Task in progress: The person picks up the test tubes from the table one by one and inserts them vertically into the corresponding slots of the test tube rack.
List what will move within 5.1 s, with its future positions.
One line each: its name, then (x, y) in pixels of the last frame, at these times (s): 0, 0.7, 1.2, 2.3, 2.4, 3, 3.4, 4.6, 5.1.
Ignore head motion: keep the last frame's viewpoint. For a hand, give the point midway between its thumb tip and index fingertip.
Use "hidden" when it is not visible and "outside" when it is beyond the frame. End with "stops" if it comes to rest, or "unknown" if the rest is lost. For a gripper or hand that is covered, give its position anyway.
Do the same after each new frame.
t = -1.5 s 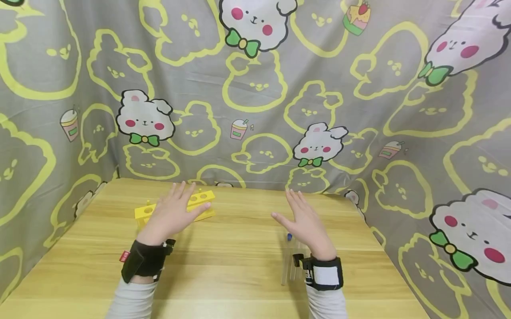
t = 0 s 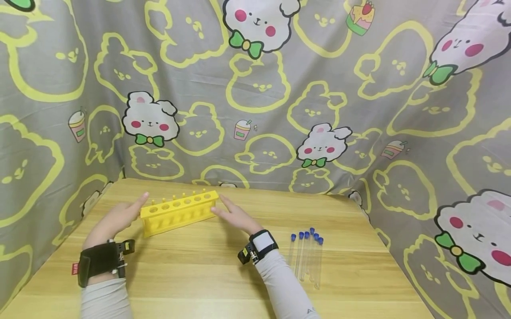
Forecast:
yellow test tube rack: (180, 213) (188, 211) (211, 212) (235, 214) stops
left hand: (146, 203) (161, 202) (187, 202) (211, 205) stops
right hand: (221, 200) (227, 204) (248, 210) (273, 219) (273, 219) (295, 212) (321, 216) (330, 250) (330, 248)

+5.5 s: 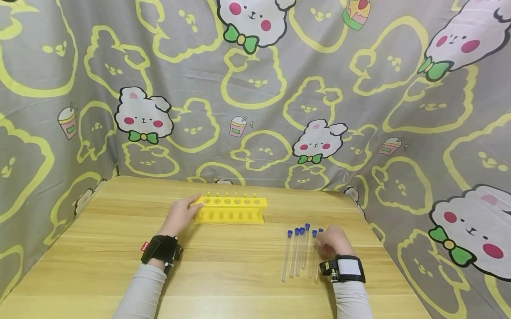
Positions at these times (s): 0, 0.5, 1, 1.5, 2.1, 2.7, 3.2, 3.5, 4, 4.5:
clear test tube with blue cap: (319, 254) (323, 245) (320, 232) (291, 207) (254, 189) (222, 186) (210, 189) (208, 194) (206, 200) (206, 200)
right hand: (327, 242) (331, 231) (332, 214) (302, 188) (262, 171) (229, 170) (217, 174) (214, 180) (212, 188) (211, 188)

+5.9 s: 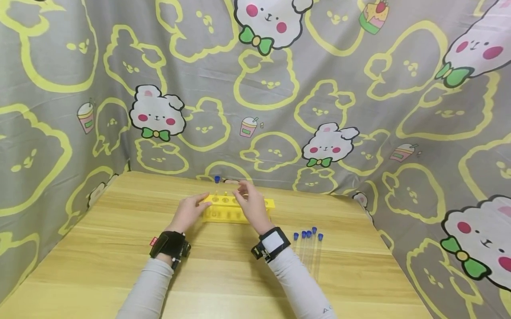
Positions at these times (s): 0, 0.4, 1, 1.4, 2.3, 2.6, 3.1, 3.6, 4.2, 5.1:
clear test tube with blue cap: (318, 260) (318, 260) (318, 260) (318, 260) (318, 260) (321, 259) (324, 260) (325, 260) (326, 262) (324, 230)
right hand: (241, 188) (262, 193) (301, 205) (323, 212) (333, 239) (330, 244) (328, 249) (330, 251) (330, 251) (329, 219)

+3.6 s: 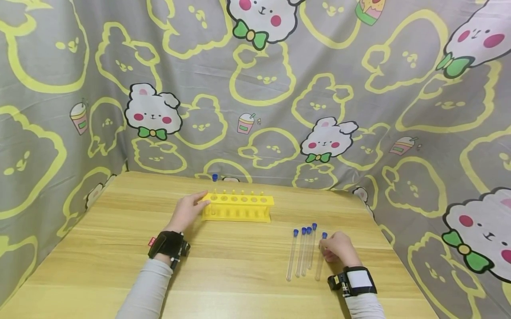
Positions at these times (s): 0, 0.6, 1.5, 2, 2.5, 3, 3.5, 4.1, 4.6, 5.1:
clear test tube with blue cap: (321, 258) (321, 259) (316, 227) (290, 206) (260, 192) (240, 186) (231, 186) (226, 196) stops
right hand: (330, 247) (330, 247) (328, 215) (298, 193) (270, 179) (249, 174) (238, 174) (232, 185) stops

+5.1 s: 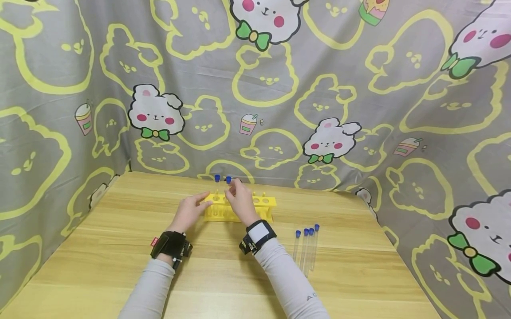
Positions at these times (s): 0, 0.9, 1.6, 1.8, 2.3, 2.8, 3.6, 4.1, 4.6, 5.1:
right hand: (232, 188) (249, 187) (285, 197) (294, 199) (314, 206) (321, 223) (325, 236) (325, 239) (323, 240) (327, 235)

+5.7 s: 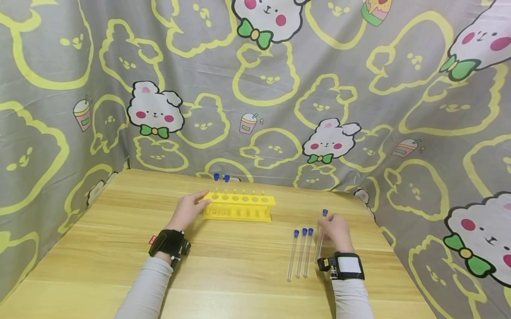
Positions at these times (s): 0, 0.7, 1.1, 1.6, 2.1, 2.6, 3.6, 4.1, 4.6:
clear test tube with blue cap: (320, 237) (315, 224) (303, 209) (282, 196) (258, 188) (245, 185) (237, 196) stops
right hand: (329, 226) (326, 209) (313, 194) (291, 182) (268, 174) (253, 172) (244, 186) stops

